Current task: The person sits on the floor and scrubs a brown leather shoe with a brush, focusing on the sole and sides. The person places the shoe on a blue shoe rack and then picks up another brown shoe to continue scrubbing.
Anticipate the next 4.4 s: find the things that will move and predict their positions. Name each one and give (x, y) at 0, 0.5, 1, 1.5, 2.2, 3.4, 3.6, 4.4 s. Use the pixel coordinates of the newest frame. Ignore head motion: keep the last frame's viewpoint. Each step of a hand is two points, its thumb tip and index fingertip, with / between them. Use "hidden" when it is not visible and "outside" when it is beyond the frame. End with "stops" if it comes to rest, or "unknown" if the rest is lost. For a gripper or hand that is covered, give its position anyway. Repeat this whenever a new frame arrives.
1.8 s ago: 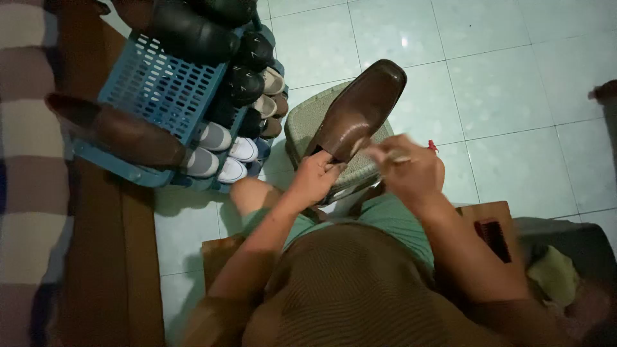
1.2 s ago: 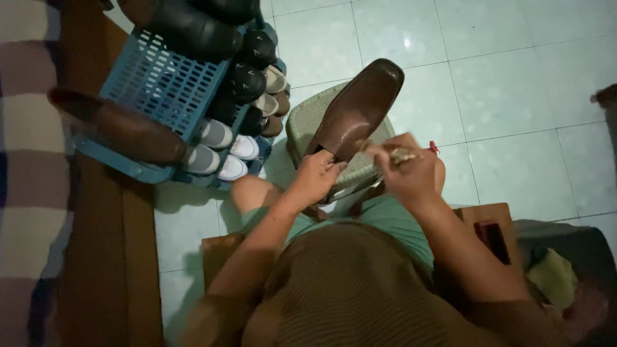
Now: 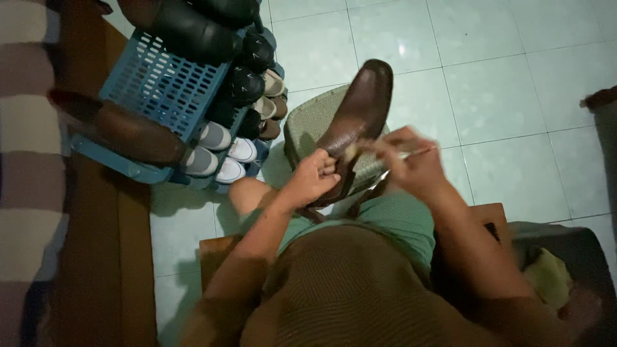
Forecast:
brown leather shoe: (351, 123) (347, 124) (346, 133) (342, 134) (325, 122) (331, 137) (336, 137) (340, 135)
small wooden brush with red tip: (388, 149) (406, 133) (411, 110) (400, 115) (370, 159) (404, 124) (364, 147) (386, 136)
left hand: (339, 178)/(329, 169) (328, 143)/(328, 161) (325, 134)/(321, 147) (310, 145)/(327, 138) (312, 134)/(307, 139) (318, 170)/(328, 175) (328, 169)/(336, 176) (307, 149)/(326, 144)
right hand: (375, 150)/(379, 146) (395, 130)/(399, 132) (404, 109)/(407, 113) (388, 114)/(389, 116) (368, 168)/(376, 168) (391, 117)/(387, 119) (353, 145)/(354, 143) (379, 137)/(379, 128)

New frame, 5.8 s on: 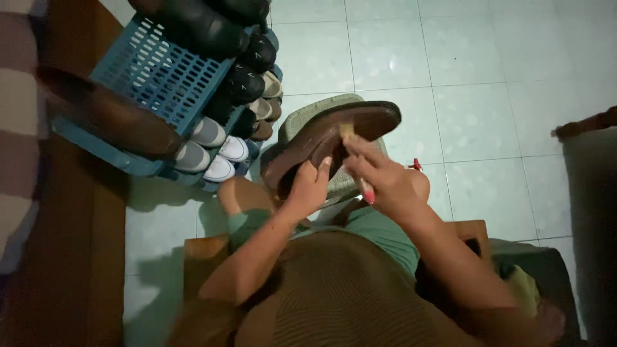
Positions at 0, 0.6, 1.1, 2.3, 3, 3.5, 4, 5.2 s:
brown leather shoe: (326, 140) (326, 140) (330, 140) (334, 139) (328, 135) (325, 137) (322, 144) (319, 157)
small wooden brush with red tip: (357, 162) (363, 185) (359, 174) (349, 179) (351, 178) (386, 151) (382, 155) (368, 157)
left hand: (325, 162)/(327, 182) (312, 153)/(321, 148) (313, 159)/(326, 148) (298, 145)/(311, 144) (300, 127)/(331, 123) (322, 154)/(330, 149) (331, 164)/(324, 195) (341, 187)/(336, 190)
right hand: (345, 170)/(342, 165) (349, 188)/(347, 184) (345, 184)/(341, 182) (342, 181)/(340, 179) (336, 183)/(332, 182) (375, 143)/(377, 144) (363, 147)/(358, 152) (352, 155)/(377, 162)

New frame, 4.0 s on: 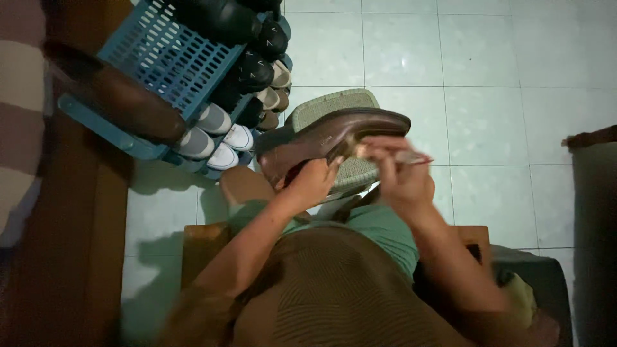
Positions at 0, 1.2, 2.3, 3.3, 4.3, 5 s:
brown leather shoe: (330, 140) (325, 152) (326, 157) (327, 153) (331, 150) (327, 145)
small wooden brush with red tip: (391, 155) (376, 156) (404, 155) (374, 173) (364, 183) (369, 185)
left hand: (338, 161)/(328, 191) (345, 184)/(340, 186) (350, 182)/(348, 187) (337, 186)/(330, 189) (339, 171)/(338, 184) (341, 169)/(332, 190)
right hand: (372, 146)/(367, 150) (360, 154)/(384, 162) (389, 169)/(385, 162) (362, 183)/(356, 180) (350, 184)/(346, 180) (340, 177)/(341, 174)

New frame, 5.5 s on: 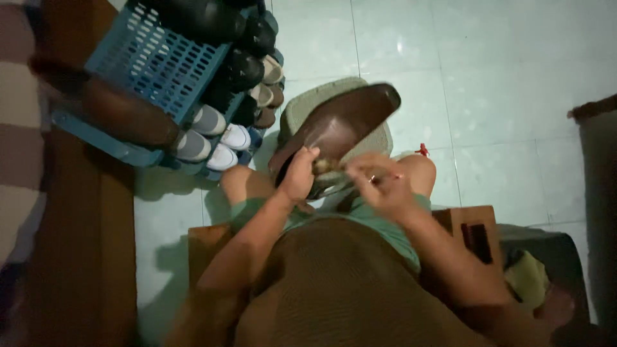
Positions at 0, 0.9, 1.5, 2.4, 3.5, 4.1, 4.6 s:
brown leather shoe: (334, 129) (324, 137) (323, 134) (329, 135) (327, 132) stops
small wooden brush with red tip: (357, 172) (396, 144) (378, 147) (368, 147) (373, 148) (372, 136) (354, 135)
left hand: (313, 151)/(319, 141) (316, 145)/(300, 146) (320, 155)/(320, 145) (321, 147)/(318, 147) (326, 146)/(329, 136) (307, 155)/(312, 152) (309, 151)/(314, 149)
right hand: (346, 171)/(346, 167) (389, 139)/(386, 139) (359, 149)/(363, 149) (359, 144)/(361, 145) (356, 143)/(359, 146) (361, 128)/(359, 137) (346, 134)/(349, 135)

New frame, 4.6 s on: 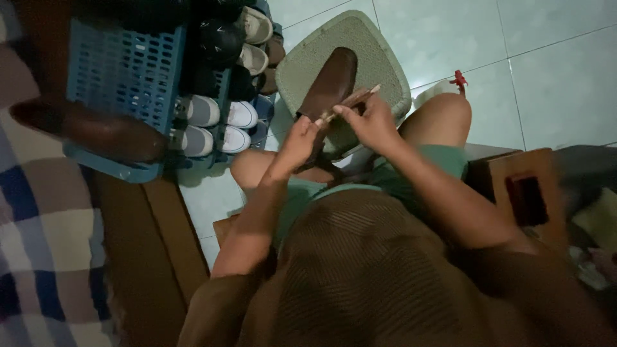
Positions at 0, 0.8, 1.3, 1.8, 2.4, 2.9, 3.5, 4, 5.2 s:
small wooden brush with red tip: (349, 104) (355, 106) (341, 134) (358, 112) (351, 115) (353, 109) (337, 133) (352, 105) (358, 108)
left hand: (312, 124)/(317, 120) (320, 122)/(327, 125) (320, 120)/(314, 133) (318, 122)/(320, 133) (318, 118)/(315, 132) (320, 120)/(314, 131) (316, 116)/(314, 130) (311, 111)/(315, 126) (309, 110)/(310, 126)
right hand: (338, 106)/(344, 104) (339, 95)/(354, 115) (328, 130)/(353, 146) (345, 112)/(348, 111) (340, 103)/(346, 113) (345, 102)/(349, 112) (319, 134)/(316, 131) (344, 100)/(342, 104) (351, 102)/(355, 111)

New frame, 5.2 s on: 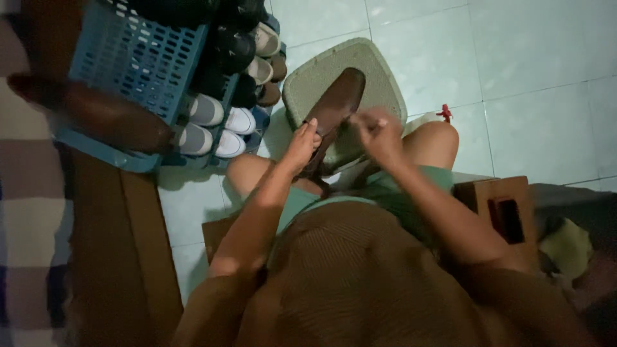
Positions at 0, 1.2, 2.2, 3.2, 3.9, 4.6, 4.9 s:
brown leather shoe: (332, 114) (325, 112) (323, 112) (322, 114) (324, 114) (326, 112) (319, 114)
small wooden brush with red tip: (364, 120) (385, 110) (351, 144) (340, 124) (365, 100) (345, 125) (325, 155)
left hand: (313, 120)/(312, 135) (325, 140)/(320, 128) (321, 133)/(320, 127) (317, 124)/(312, 133) (318, 124)/(313, 132) (319, 136)/(319, 126) (316, 130)/(304, 140)
right hand: (359, 115)/(361, 124) (365, 107)/(363, 122) (341, 144)/(340, 143) (328, 130)/(336, 135) (354, 97)/(359, 106) (336, 122)/(336, 125) (311, 153)/(301, 145)

